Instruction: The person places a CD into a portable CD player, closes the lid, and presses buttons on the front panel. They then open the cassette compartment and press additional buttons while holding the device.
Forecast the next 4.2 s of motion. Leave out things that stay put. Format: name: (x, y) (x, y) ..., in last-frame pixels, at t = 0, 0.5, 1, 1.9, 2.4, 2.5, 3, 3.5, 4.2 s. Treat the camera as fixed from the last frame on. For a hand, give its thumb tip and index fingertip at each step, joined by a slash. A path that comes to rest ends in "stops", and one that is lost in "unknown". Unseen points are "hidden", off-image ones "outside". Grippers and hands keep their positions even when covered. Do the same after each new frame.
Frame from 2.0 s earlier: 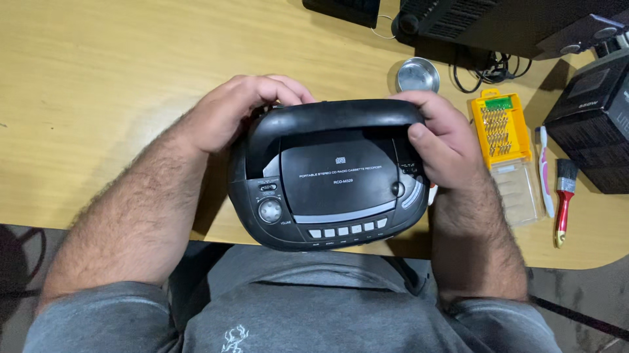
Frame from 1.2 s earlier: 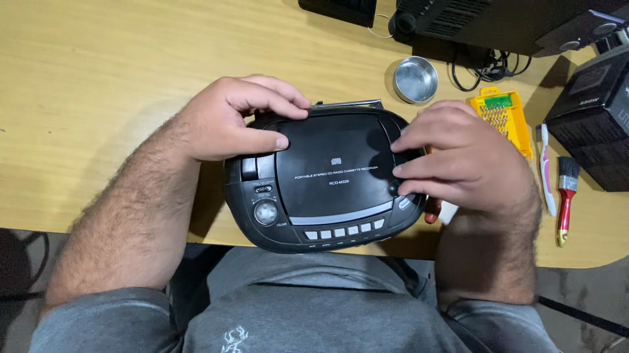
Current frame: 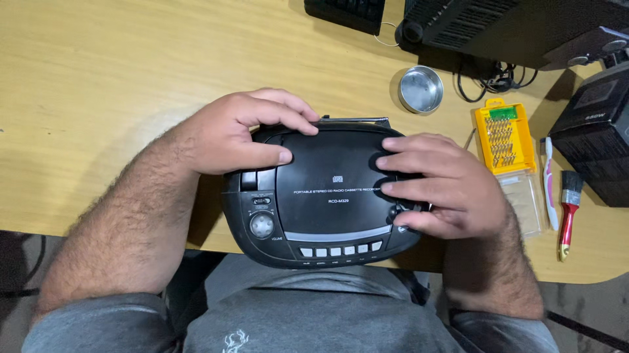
left hand: (290, 155)/(314, 131) (291, 152)/(309, 127) (273, 131)/(288, 126) (281, 175)/(298, 134) (281, 175)/(298, 133) (281, 175)/(298, 133) (283, 173)/(300, 132) (283, 172)/(300, 133) (281, 159)/(299, 132)
right hand: (394, 224)/(384, 192) (392, 215)/(376, 144) (389, 212)/(382, 146) (396, 213)/(380, 150) (395, 209)/(380, 156) (390, 212)/(378, 161) (392, 211)/(385, 180) (393, 211)/(384, 153) (390, 213)/(396, 166)

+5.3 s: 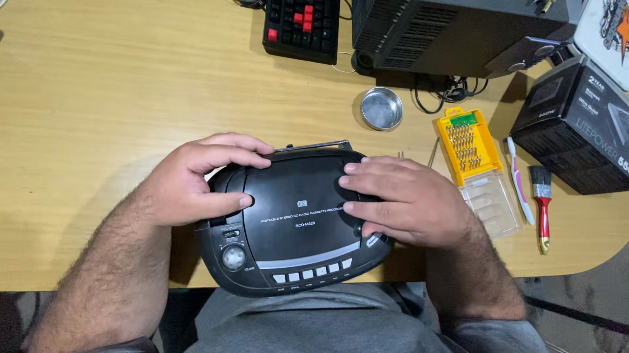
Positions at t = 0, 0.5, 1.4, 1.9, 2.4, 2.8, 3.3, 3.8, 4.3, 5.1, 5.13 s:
black portable CD radio cassette player: (295, 220) (297, 220) (297, 220) (295, 218) (294, 224) (295, 228) (294, 236) (295, 232) (297, 222) stops
left hand: (251, 200)/(267, 165) (247, 224)/(269, 166) (251, 225)/(265, 165) (247, 192)/(265, 162) (191, 263)/(208, 158) (261, 297)/(179, 206) (262, 309)/(185, 210) (260, 301)/(185, 208) (256, 292)/(180, 203) stops
right hand: (363, 232)/(347, 210) (369, 225)/(351, 201) (360, 270)/(353, 195) (362, 230)/(358, 213) (371, 242)/(363, 172) (355, 277)/(395, 194) (247, 319)/(246, 210) outside (388, 287)/(399, 264) (397, 279)/(381, 276) (399, 287)/(379, 280)

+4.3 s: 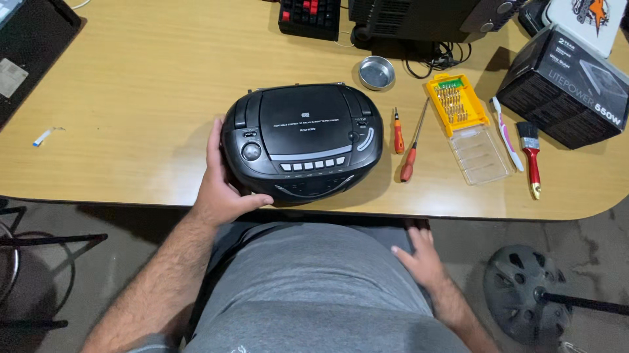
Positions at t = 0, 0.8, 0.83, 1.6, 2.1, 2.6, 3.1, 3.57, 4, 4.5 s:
black portable CD radio cassette player: (302, 142) (302, 142) (302, 141) (304, 140) (305, 139) (301, 134) (298, 99) (294, 95) (295, 95) (291, 117)
left hand: (268, 202)/(211, 118) (271, 205)/(214, 122) (270, 205)/(214, 122) (261, 206)/(224, 102) (266, 205)/(227, 101) (256, 188)/(223, 92) (239, 104)/(225, 55) (235, 93)/(223, 56) (238, 103)/(223, 59) (245, 169)/(222, 85)
right hand: (394, 250)/(404, 231) (398, 228)/(384, 231) (398, 230)/(381, 230) (362, 189)/(375, 102) (353, 196)/(366, 103) (353, 187)/(369, 94) (350, 120)/(365, 53) (275, 164)/(292, 84) (258, 240)/(249, 224) (323, 167)/(335, 125)

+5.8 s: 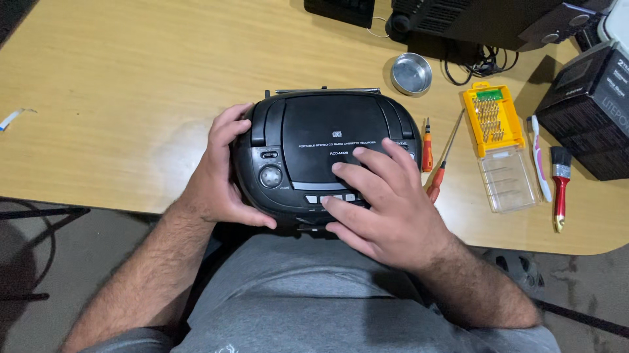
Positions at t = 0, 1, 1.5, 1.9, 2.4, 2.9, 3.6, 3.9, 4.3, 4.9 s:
left hand: (272, 230)/(247, 123) (271, 228)/(250, 121) (270, 228)/(248, 120) (270, 229)/(248, 119) (271, 229)/(248, 121) (280, 227)/(250, 117) (269, 231)/(247, 122) (270, 231)/(248, 122) (272, 228)/(248, 119) (270, 206)/(245, 98)
right hand: (325, 224)/(331, 202) (359, 246)/(386, 197) (351, 237)/(378, 189) (357, 231)/(376, 193) (352, 223)/(365, 197) (359, 215)/(369, 192) (322, 229)/(325, 205) (356, 217)/(374, 177) (362, 256)/(391, 180) (370, 249)/(399, 171)

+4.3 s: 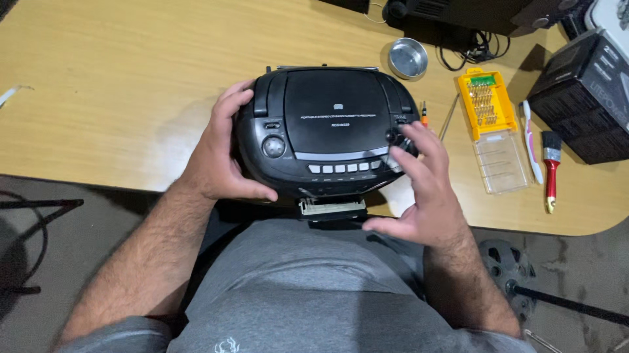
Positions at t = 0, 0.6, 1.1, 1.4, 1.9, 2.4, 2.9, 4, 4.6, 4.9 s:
black portable CD radio cassette player: (328, 135) (329, 122) (330, 130) (329, 130) (330, 131) (330, 130) (330, 129) (331, 126) stops
left hand: (274, 202)/(251, 91) (272, 178)/(248, 70) (273, 199)/(252, 90) (273, 201)/(251, 89) (273, 202)/(252, 90) (281, 197)/(255, 103) (274, 147)/(283, 135) (274, 142)/(281, 134) (264, 184)/(236, 80) (259, 191)/(235, 84)
right hand: (362, 230)/(391, 151) (369, 222)/(398, 143) (356, 220)/(393, 168) (355, 220)/(391, 169) (359, 195)/(390, 170) (359, 201)/(391, 168) (360, 197)/(391, 167) (401, 172)/(427, 122) (392, 183)/(424, 124) (398, 175)/(421, 103)

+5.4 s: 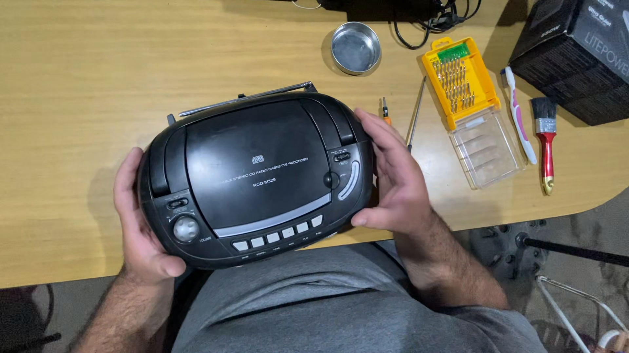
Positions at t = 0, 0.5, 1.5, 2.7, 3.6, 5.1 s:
left hand: (190, 280)/(137, 151) (178, 272)/(134, 152) (178, 272)/(133, 153) (176, 273)/(133, 151) (177, 273)/(134, 152) (187, 276)/(177, 205)
right hand: (350, 226)/(368, 119) (355, 226)/(367, 125) (355, 224)/(367, 125) (349, 219)/(344, 158) (350, 221)/(344, 156) (360, 219)/(354, 154)

